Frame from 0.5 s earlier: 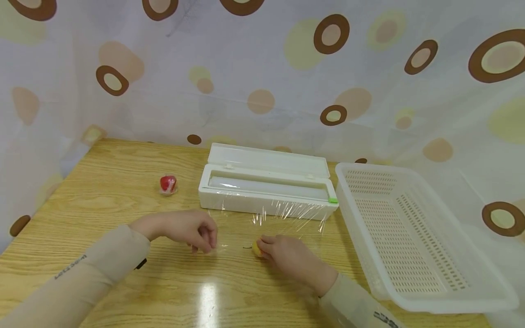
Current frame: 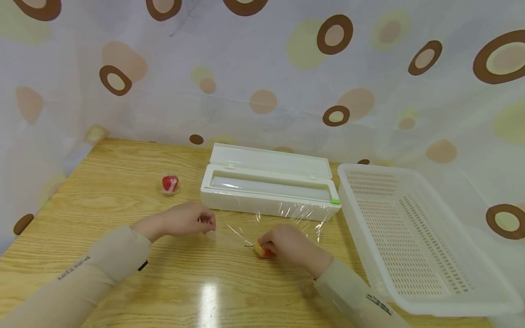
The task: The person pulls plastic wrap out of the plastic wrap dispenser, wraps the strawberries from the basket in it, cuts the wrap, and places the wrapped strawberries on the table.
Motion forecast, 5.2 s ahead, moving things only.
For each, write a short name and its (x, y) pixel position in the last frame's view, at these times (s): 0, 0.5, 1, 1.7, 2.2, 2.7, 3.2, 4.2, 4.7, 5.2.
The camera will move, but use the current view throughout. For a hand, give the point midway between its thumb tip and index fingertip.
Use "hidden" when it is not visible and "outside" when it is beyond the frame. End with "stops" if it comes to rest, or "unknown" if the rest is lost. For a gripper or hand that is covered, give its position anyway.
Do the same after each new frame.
sheet of clear plastic wrap: (258, 227) (259, 226) (257, 227) (259, 225) (273, 226) (273, 224) (271, 224) (270, 222) stops
left hand: (221, 227) (247, 249) (253, 248) (254, 243) (257, 242) (256, 242) (255, 241) (259, 238) stops
right hand: (270, 244) (269, 242) (269, 240) (269, 237) (297, 242) (308, 238) (299, 235) (286, 241) (285, 241) (281, 242)

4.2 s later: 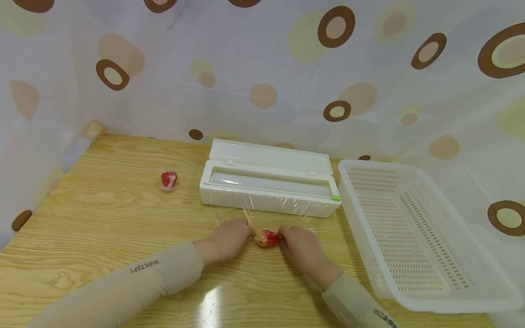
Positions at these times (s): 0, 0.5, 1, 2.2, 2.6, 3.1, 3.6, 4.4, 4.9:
red and yellow strawberry: (267, 238) (267, 236) (266, 237) (271, 224) (271, 221) (272, 216) (274, 212) (273, 210) (274, 207)
sheet of clear plastic wrap: (269, 219) (269, 217) (268, 215) (271, 211) (271, 209) (271, 207) (273, 205) stops
left hand: (258, 234) (257, 234) (256, 232) (260, 217) (261, 216) (265, 214) (266, 213) (259, 202) (259, 203)
right hand: (285, 237) (285, 237) (281, 238) (284, 222) (282, 220) (281, 218) (281, 214) (284, 205) (292, 211)

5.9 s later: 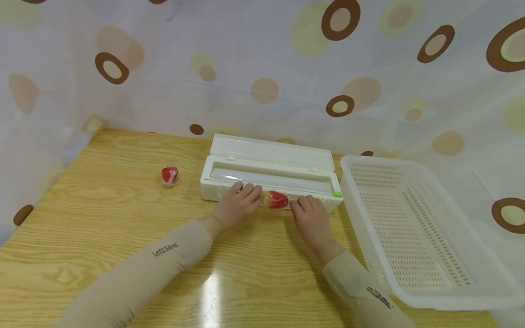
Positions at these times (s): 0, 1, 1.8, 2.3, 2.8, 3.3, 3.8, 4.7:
red and yellow strawberry: (276, 200) (276, 201) (272, 211) stops
sheet of clear plastic wrap: (276, 198) (286, 203) (289, 212) stops
green slide cutter: (337, 193) (337, 193) (337, 193) (337, 193) (337, 193) (338, 195) (336, 196) (318, 193)
left hand: (264, 191) (264, 194) (276, 189) (318, 183) (334, 187) (339, 196) (337, 195) (323, 193)
right hand: (299, 201) (326, 202) (331, 204) stops

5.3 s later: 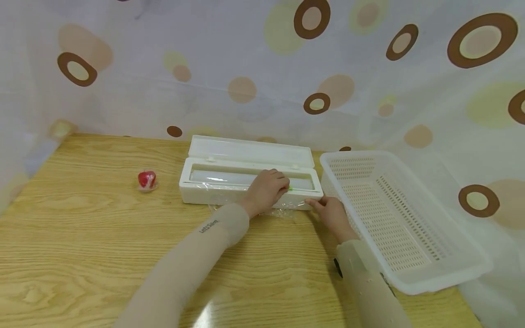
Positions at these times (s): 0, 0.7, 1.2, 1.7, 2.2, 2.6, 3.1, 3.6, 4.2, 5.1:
sheet of clear plastic wrap: (280, 211) (280, 211) (280, 211) (280, 211) (280, 211) (280, 211) (280, 211) (280, 211) (247, 217) (251, 223)
green slide cutter: (289, 189) (269, 187) (261, 186) (238, 184) (221, 183) (218, 183) (205, 182) (188, 181) stops
left hand: (293, 189) (274, 188) (265, 186) (244, 185) (229, 184) (224, 184) (212, 183) (195, 183) (222, 196) (233, 221)
right hand: (313, 203) (312, 202) (312, 202) (312, 201) (312, 202) (312, 201) (313, 202) (313, 201) (309, 205) (303, 215)

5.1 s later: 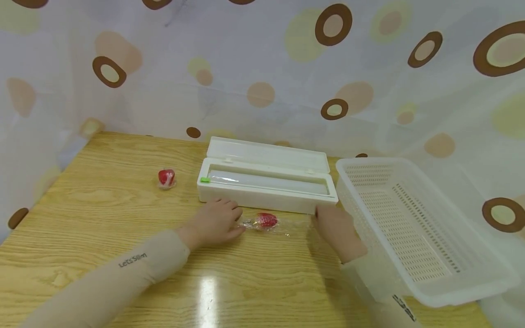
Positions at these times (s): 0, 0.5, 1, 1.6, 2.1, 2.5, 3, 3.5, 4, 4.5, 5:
red and yellow strawberry: (266, 220) (264, 219) (266, 211) (262, 211) (258, 212) (261, 217) (262, 217) (263, 215) (261, 214) (223, 185) (185, 175)
sheet of clear plastic wrap: (272, 223) (261, 219) (261, 209) (258, 205) (258, 208) (264, 210) (264, 209) (263, 206) (259, 207) (217, 180) (183, 171)
left hand: (248, 222) (253, 217) (263, 208) (266, 199) (264, 196) (269, 200) (273, 202) (273, 201) (268, 199) (225, 170) (189, 164)
right hand: (316, 220) (276, 222) (274, 217) (270, 217) (270, 227) (276, 218) (276, 203) (272, 202) (269, 201) (267, 190) (270, 202)

